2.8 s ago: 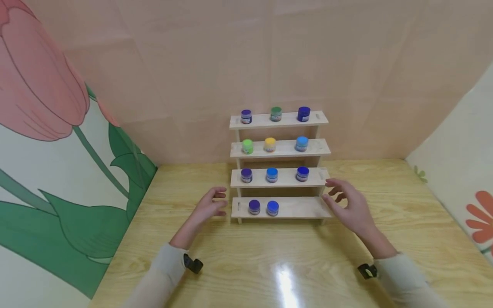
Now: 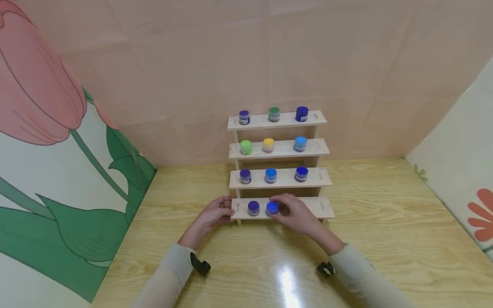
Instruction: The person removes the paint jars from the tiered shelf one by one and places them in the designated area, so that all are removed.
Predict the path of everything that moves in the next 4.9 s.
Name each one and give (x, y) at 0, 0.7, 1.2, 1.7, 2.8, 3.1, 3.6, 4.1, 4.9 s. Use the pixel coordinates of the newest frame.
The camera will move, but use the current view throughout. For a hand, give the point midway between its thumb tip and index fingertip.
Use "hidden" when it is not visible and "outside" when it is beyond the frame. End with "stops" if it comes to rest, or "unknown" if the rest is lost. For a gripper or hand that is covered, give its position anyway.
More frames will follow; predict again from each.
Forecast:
blue paint jar: (272, 209) (283, 208) (306, 206) (330, 204) (348, 187) stops
right hand: (279, 208) (289, 209) (312, 207) (336, 204) (356, 185) (356, 183) (355, 182) (354, 183) (351, 180)

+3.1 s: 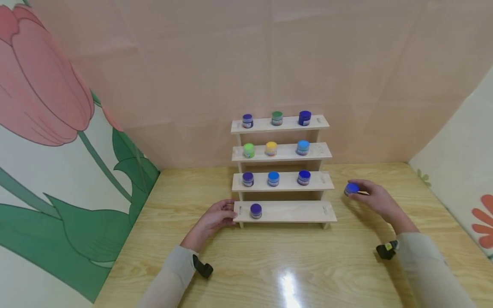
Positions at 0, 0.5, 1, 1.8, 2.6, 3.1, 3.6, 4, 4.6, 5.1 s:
right hand: (359, 187) (358, 187) (356, 187) (354, 184) (313, 198) (296, 202) (280, 205) (271, 207) (263, 210) (264, 210)

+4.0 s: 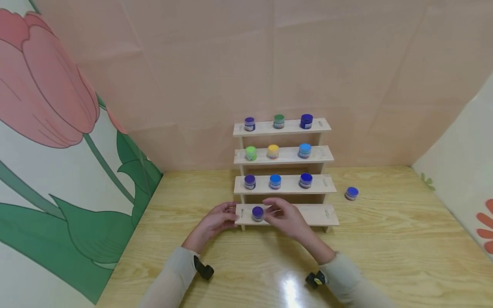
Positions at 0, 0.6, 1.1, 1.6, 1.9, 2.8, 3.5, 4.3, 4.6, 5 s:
purple paint jar: (257, 214) (258, 213) (259, 214) (273, 212) (285, 213) (335, 208) (361, 202) (368, 194) stops
right hand: (273, 210) (264, 213) (265, 213) (279, 212) (291, 212) (342, 208) (370, 201) (375, 192) stops

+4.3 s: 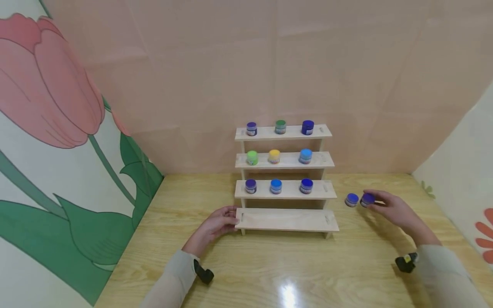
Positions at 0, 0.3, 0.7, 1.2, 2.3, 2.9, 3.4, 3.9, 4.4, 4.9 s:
dark blue paint jar: (306, 186) (306, 186) (306, 186) (306, 186) (306, 186) (306, 186) (306, 186) (306, 185) (306, 185) (323, 185)
right hand: (375, 198) (375, 197) (375, 198) (376, 194) (345, 182) (329, 182) (320, 181) (314, 183) (313, 184) (330, 183)

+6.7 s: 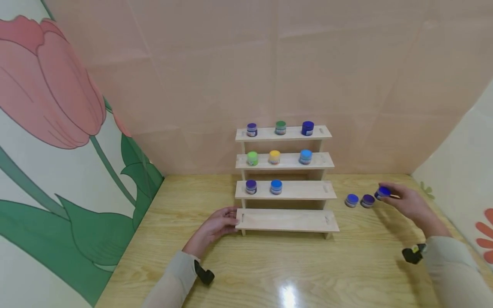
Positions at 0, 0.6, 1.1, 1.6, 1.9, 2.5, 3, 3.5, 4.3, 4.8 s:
right hand: (388, 191) (390, 197) (394, 189) (376, 178) (356, 179) (319, 181) (299, 182) (290, 183) (282, 184) (285, 183)

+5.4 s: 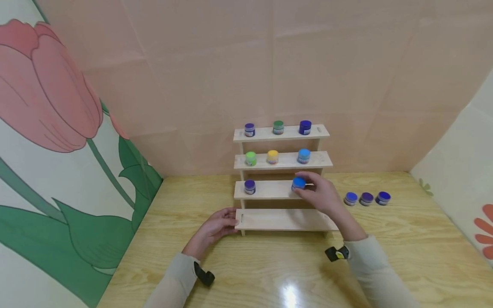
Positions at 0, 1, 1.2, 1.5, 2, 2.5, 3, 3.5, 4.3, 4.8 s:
bright blue paint jar: (298, 185) (339, 195) (345, 198) (352, 201) (358, 206) (358, 211) (357, 215) (355, 216) (354, 218) hidden
right hand: (304, 183) (345, 193) (351, 195) (359, 198) (364, 204) (365, 210) (363, 212) (363, 210) (342, 187) (316, 185)

